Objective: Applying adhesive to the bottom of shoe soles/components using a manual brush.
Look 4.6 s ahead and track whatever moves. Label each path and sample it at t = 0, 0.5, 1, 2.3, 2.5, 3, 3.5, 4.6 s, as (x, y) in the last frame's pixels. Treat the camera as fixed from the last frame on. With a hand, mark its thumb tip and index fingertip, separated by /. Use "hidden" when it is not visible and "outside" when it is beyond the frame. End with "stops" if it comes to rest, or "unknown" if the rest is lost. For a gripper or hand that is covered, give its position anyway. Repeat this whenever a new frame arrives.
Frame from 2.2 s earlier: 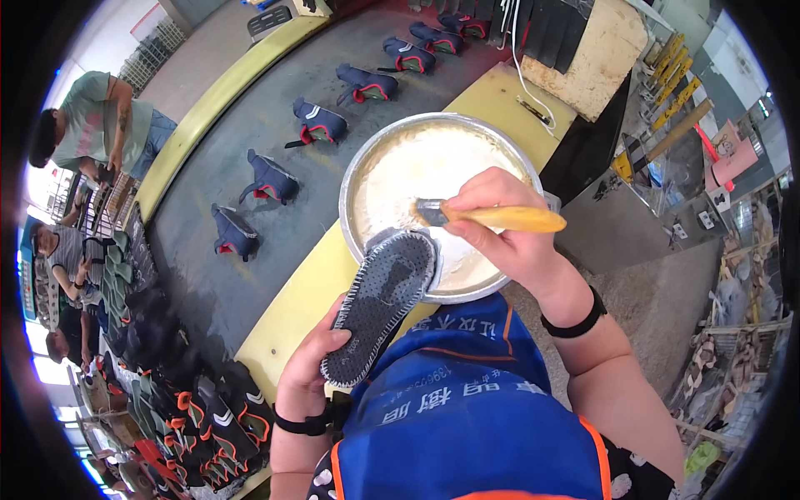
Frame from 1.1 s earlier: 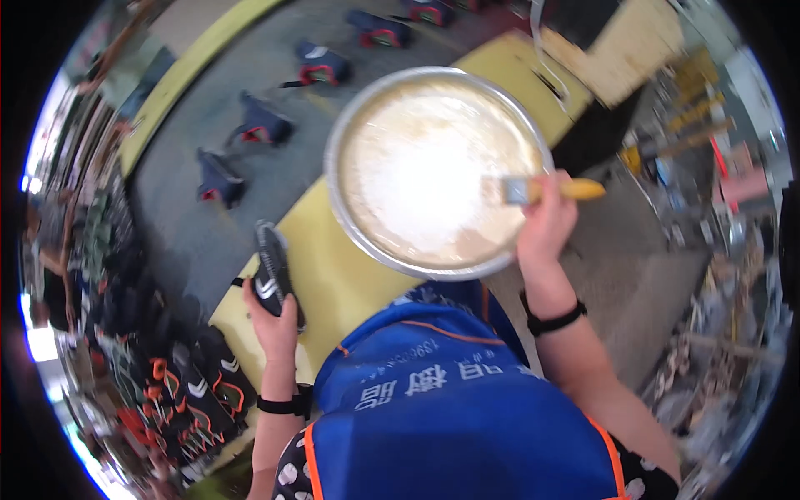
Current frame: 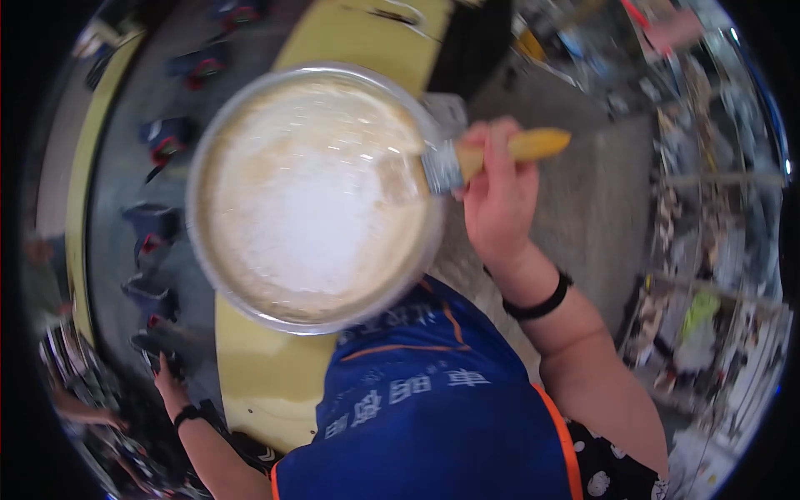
yellow-handled glue brush: (469, 161) (602, 136) (578, 129) (588, 153) (588, 157) (558, 147) (562, 184) (477, 90)
black shoe upper with white chevrons: (160, 349) (152, 330) stops
left hand: (161, 350)/(167, 354) (188, 353)/(183, 363) (194, 351)/(187, 358) (194, 336)/(197, 335) (195, 334)/(199, 334) (181, 363)/(184, 352) (214, 395)/(214, 375) (222, 426)/(208, 431)
right hand: (501, 134)/(486, 139) (632, 139)/(614, 124) (607, 129)/(589, 117) (624, 148)/(603, 139) (624, 154)/(604, 144) (600, 133)/(578, 132) (613, 152)/(585, 161) (511, 68)/(522, 82)

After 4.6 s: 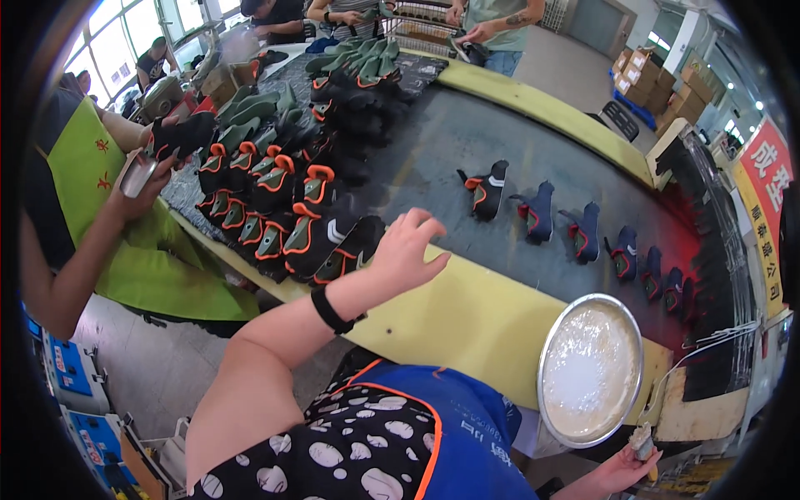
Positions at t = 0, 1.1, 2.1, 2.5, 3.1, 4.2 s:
yellow-handled glue brush: (645, 447) (635, 428) (616, 441) (610, 427) (585, 385) (602, 398)
black shoe upper with orange trim: hidden (442, 128) (455, 325) (476, 320) (541, 375) (560, 381)
left hand: (444, 252)/(439, 230) (416, 103)/(410, 101) (429, 354)/(445, 302) (445, 324)/(458, 304) (491, 363)/(512, 340) (514, 359)/(521, 355)
right hand: (655, 456)/(652, 461) (651, 428)/(644, 420) (627, 445)/(620, 439) (613, 425)/(616, 423) (581, 381)/(585, 384) (591, 386)/(597, 389)

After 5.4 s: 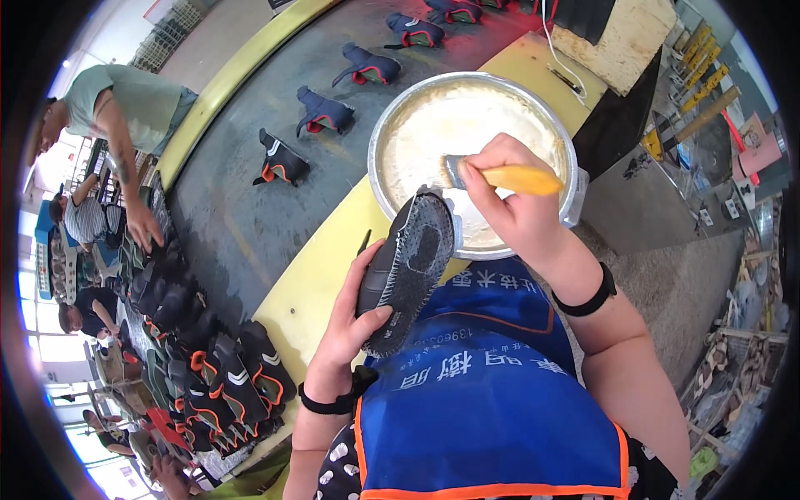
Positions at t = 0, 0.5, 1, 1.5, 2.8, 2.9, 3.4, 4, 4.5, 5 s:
yellow-handled glue brush: (494, 176) (538, 174) (549, 179) (563, 166) (493, 160) (480, 198) (478, 192) (472, 199) (447, 245) (466, 176)
black shoe upper with orange trim: (406, 271) (273, 257) (248, 199) (253, 188) stops
black shoe upper with white chevrons: hidden hidden hidden (234, 350) (386, 272) (391, 269) (397, 275) (391, 270) (375, 249) (390, 277)
left hand: (390, 313)/(380, 242) (277, 274)/(287, 254) (267, 206)/(241, 202) (263, 346)/(224, 335) (362, 298)/(376, 255) (368, 292)/(382, 252) (371, 295)/(392, 259) (372, 307)/(378, 253) (369, 289)/(362, 238) (377, 320)/(372, 254)
right hand: (458, 172)/(472, 177) (532, 165)/(537, 170) (552, 168)/(550, 178) (558, 156)/(556, 165) (480, 168)/(487, 157) (465, 196)/(466, 183) (456, 210)/(457, 198) (455, 192)/(467, 200) (427, 228)/(443, 239) (440, 173)/(452, 175)

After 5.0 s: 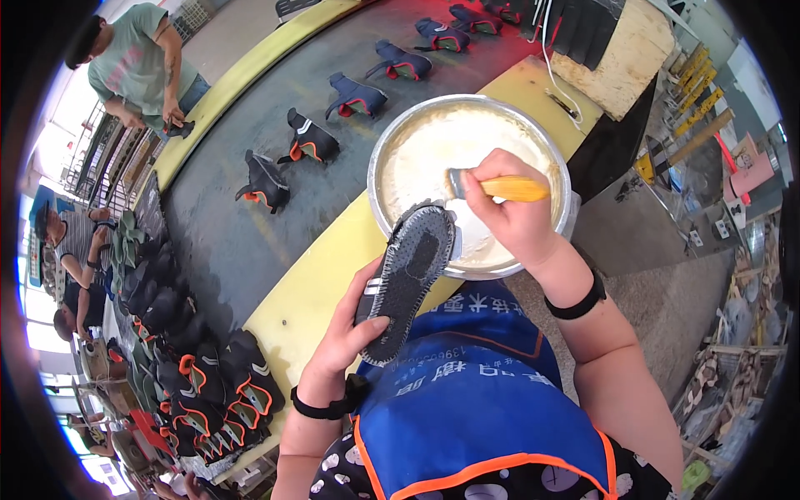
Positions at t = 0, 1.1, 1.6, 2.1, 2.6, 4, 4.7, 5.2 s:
yellow-handled glue brush: (488, 185) (528, 198) (522, 211) (528, 206) (527, 209) (549, 191) (534, 231) (482, 223)
black shoe upper with white chevrons: (406, 281) (289, 282) (237, 223) (249, 207) stops
black shoe upper with orange trim: hidden hidden hidden hidden hidden hidden (280, 273) (327, 312)
left hand: (389, 325)/(384, 259) (273, 315)/(304, 288) (244, 226)/(219, 228) (294, 261)/(268, 248) (355, 357)/(331, 334) (148, 323)/(150, 328) (250, 290)/(265, 294) (341, 348)/(297, 307)
right hand: (462, 181)/(474, 184) (523, 188)/(525, 193) (521, 201)/(523, 209) (527, 195)/(531, 206) (528, 197)/(527, 205) (547, 170)/(542, 179) (536, 210)/(533, 218) (473, 221)/(480, 216)

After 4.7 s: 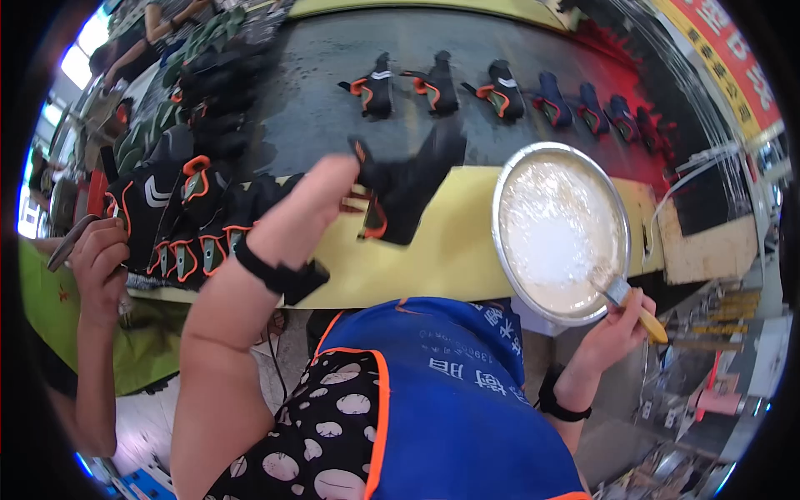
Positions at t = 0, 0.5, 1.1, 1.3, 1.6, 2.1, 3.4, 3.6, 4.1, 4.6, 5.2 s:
yellow-handled glue brush: (629, 304) (595, 272) (601, 253) (606, 260) (580, 293) (583, 288) (579, 296) (593, 291) (612, 269) (610, 291) (594, 300)
black shoe upper with orange trim: (412, 169) (406, 233) (459, 257) (469, 258) (472, 265) (465, 276) (466, 237) (467, 242) (470, 256) (370, 111) (332, 92)
left hand: (369, 157)/(378, 172) (399, 272)/(393, 207) (453, 265)/(460, 230) (474, 267)/(482, 234) (489, 274)/(495, 240) (476, 278)/(488, 256) (477, 268)/(475, 211) (478, 270)/(478, 212) (476, 287)/(489, 223) (373, 99)/(407, 119) (347, 113)/(325, 88)
right hand: (640, 293)/(634, 296) (592, 266)/(596, 267) (597, 246)/(603, 247) (599, 258)/(606, 257) (573, 292)/(585, 284) (572, 280)/(586, 274) (572, 279)/(574, 291) (586, 276)/(588, 288) (603, 253)/(603, 267) (610, 283)/(613, 287) (596, 294)/(596, 299)

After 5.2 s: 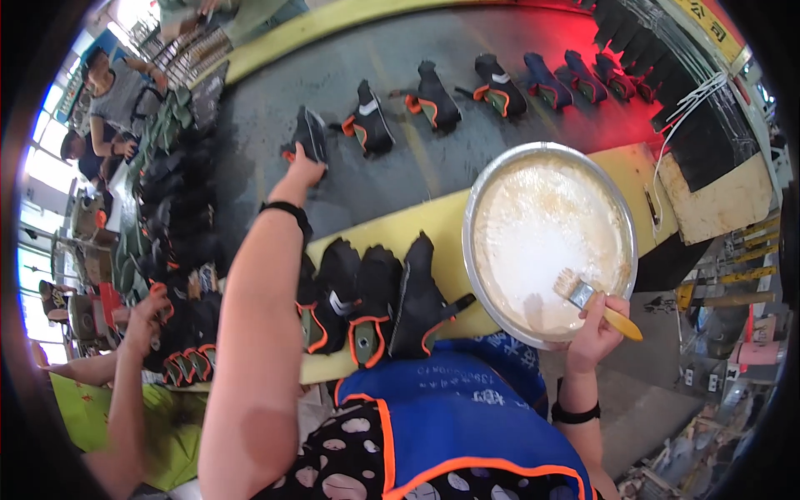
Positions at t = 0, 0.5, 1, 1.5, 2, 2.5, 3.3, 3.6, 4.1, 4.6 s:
yellow-handled glue brush: (596, 304) (597, 303) (598, 302) (598, 302) (606, 303) (564, 268) (577, 319) (587, 323) (584, 308) (547, 345)
black shoe upper with orange trim: (308, 142) (324, 132) stops
black shoe upper with white chevrons: (419, 297) (420, 277) (359, 313) (356, 335) (369, 322) (369, 294) (462, 308) (458, 319) (457, 311) (459, 287)
left hand: (325, 164)/(298, 144) (441, 346)/(446, 291) (302, 327)/(337, 287) (322, 357)/(336, 334) (366, 369)/(347, 316) (349, 350)/(369, 301) (452, 336)/(470, 285) (443, 343)/(462, 293) (438, 350)/(453, 288) (447, 336)/(445, 268)
right hand: (597, 298)/(598, 303) (602, 295)/(601, 300) (604, 293)/(602, 297) (603, 293)/(600, 298) (607, 292)/(606, 297) (559, 266)/(568, 263) (557, 322)/(570, 313) (569, 313)/(583, 306) (575, 295)/(581, 305) (539, 326)/(546, 340)

